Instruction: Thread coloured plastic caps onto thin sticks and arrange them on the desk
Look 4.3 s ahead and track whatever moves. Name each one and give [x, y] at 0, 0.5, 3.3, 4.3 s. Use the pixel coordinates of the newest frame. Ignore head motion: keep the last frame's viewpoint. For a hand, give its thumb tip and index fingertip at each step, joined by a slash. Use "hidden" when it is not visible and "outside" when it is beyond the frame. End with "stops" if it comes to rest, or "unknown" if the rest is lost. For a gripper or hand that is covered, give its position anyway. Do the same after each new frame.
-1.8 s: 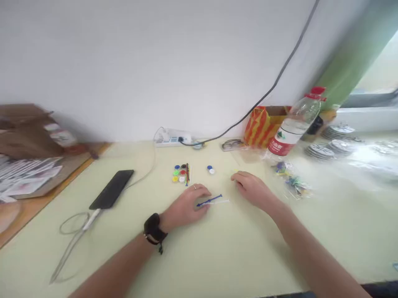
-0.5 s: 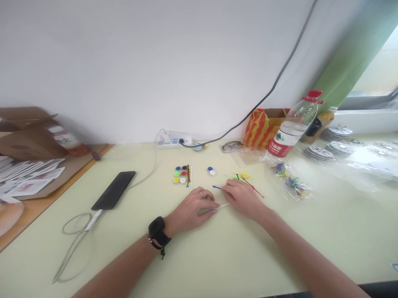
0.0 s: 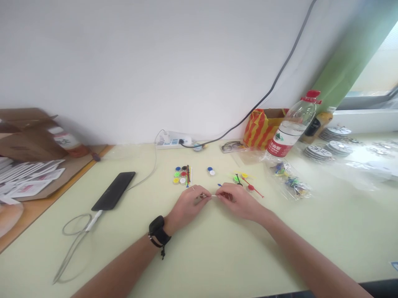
white plastic stick: [211, 196] [213, 189] [217, 187] [208, 184]
white plastic cap: [212, 173] [212, 173] [209, 186] [211, 194]
right hand: [221, 197]/[219, 202] [225, 185]/[224, 188] [228, 194]/[228, 197] [216, 187]/[219, 193]

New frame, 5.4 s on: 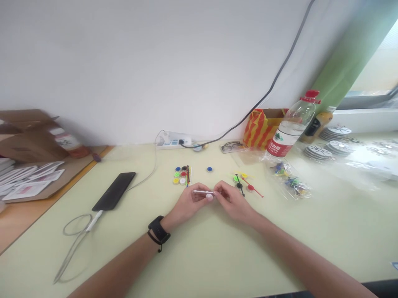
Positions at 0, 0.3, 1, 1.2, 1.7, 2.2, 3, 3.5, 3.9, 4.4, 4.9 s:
white plastic stick: [205, 192] [206, 189] [206, 196] [209, 197] [216, 194] [213, 198] [212, 195] [210, 187] [212, 195] [212, 193] [211, 191]
right hand: [215, 193]/[216, 197] [216, 190]/[219, 195] [218, 193]/[218, 194] [218, 193]/[217, 192] [219, 189]/[219, 186] [219, 190]/[214, 185] [216, 193]/[219, 191] [217, 192]/[217, 173] [221, 186]/[233, 205] [215, 195]/[213, 187] [220, 186]/[232, 205]

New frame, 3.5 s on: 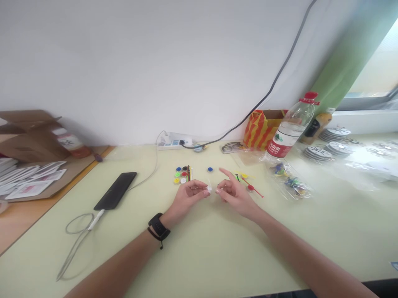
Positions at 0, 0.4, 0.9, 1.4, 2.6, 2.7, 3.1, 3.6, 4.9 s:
blue plastic stick: hidden [221, 186] [221, 186] [221, 186] [221, 186] [221, 186] [223, 188] [223, 184] [232, 188]
white plastic stick: [210, 186] [212, 194] [213, 193] [212, 191] [213, 193] [210, 192] [206, 186] [206, 183] [219, 186]
white plastic cap: [210, 189] [209, 189] [211, 191] [210, 190] [210, 189] [208, 188] [203, 182] [202, 180] [223, 186]
left hand: [209, 193]/[208, 190] [209, 193]/[208, 189] [211, 195]/[211, 191] [209, 193]/[209, 188] [209, 192]/[210, 187] [207, 190]/[208, 185] [201, 183]/[204, 179] [199, 182]/[201, 178] [213, 198]/[214, 186]
right hand: [218, 191]/[217, 173] [221, 186]/[234, 204] [216, 194]/[214, 187] [220, 186]/[233, 205] [222, 186]/[224, 189] [226, 187]/[226, 189] [233, 190]/[233, 194] [231, 189]/[231, 190] [231, 186]/[228, 188]

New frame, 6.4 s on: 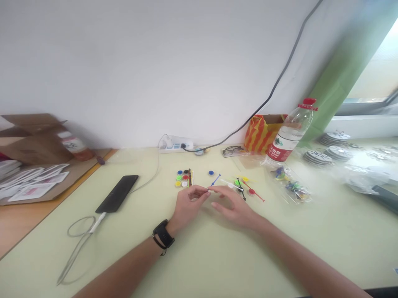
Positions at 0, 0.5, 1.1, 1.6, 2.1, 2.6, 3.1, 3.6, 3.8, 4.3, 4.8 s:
blue plastic stick: [215, 181] [215, 175] [221, 174] [220, 176] [220, 177] [221, 178] [217, 196] [216, 192] [215, 189] [206, 198] [209, 200]
blue plastic cap: [211, 173] [211, 173] [211, 173] [211, 173] [211, 173] [212, 174] [209, 196] [205, 197] [205, 196] [209, 196] [212, 199]
left hand: [209, 194]/[209, 192] [214, 198]/[214, 194] [213, 199]/[215, 197] [214, 199]/[215, 198] [213, 199]/[215, 197] [212, 198]/[214, 196] [213, 203]/[214, 192] [213, 201]/[211, 195] [213, 200]/[211, 196] [216, 200]/[217, 193] [217, 204]/[215, 200]
right hand: [215, 205]/[209, 190] [216, 197]/[214, 184] [222, 193]/[221, 180] [222, 193]/[220, 182] [221, 193]/[220, 182] [223, 192]/[221, 186] [222, 195]/[235, 201] [222, 189]/[225, 194] [224, 188]/[222, 189] [217, 194]/[213, 197] [218, 194]/[217, 193]

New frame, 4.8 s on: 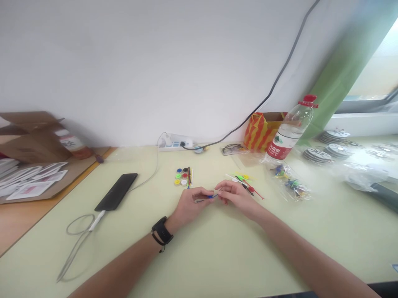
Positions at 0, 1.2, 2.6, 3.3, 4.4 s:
blue plastic stick: [208, 198] [214, 192] [215, 195] [213, 189] [208, 186]
blue plastic cap: [211, 197] [211, 191] [212, 192] [210, 189] [206, 185]
left hand: [216, 202]/[214, 198] [211, 194]/[210, 189] [212, 196]/[212, 191] [210, 192]/[209, 187] [206, 186]/[205, 183]
right hand: [217, 192]/[216, 192] [221, 187]/[227, 202] [217, 195]/[215, 183] [218, 198]/[223, 205] [252, 188]/[248, 186]

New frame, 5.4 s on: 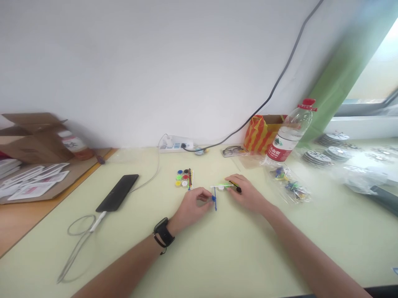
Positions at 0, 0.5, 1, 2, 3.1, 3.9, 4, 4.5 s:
blue plastic stick: [215, 199] [215, 199] [207, 204] [209, 203] [209, 203] [204, 208] stops
white plastic stick: [219, 186] [211, 187] [207, 203] [206, 199] [206, 198] [202, 201] stops
white plastic cap: [221, 188] [213, 188] [205, 201] stops
blue plastic cap: [213, 199] [214, 198] [211, 201] [211, 203] [210, 202] [208, 208] stops
red stick with cap: hidden hidden [237, 201] [230, 196] [230, 198] stops
green stick with cap: [228, 185] [219, 188] [216, 197] stops
black stick with cap: [238, 190] [232, 194] [228, 200] [223, 200] [221, 202] [220, 205] stops
yellow stick with cap: [234, 185] [228, 190] [227, 196] [221, 194] stops
clear plastic bag: [251, 161] [251, 161] [251, 161] [251, 161] [251, 161] [248, 160] [246, 160] [251, 150]
left hand: [214, 203]/[214, 199] [212, 203]/[212, 186] [216, 206]/[217, 194] [218, 212]/[217, 187] [213, 204]/[217, 192] [218, 186]/[221, 179] [215, 181]/[218, 175] [206, 170]/[208, 161]
right hand: [231, 189]/[225, 181] [224, 197]/[216, 186] [236, 212]/[231, 195] [228, 202]/[223, 197] [225, 203]/[220, 199] [241, 167]/[241, 166] [246, 163]/[244, 161] [255, 143]/[255, 143]

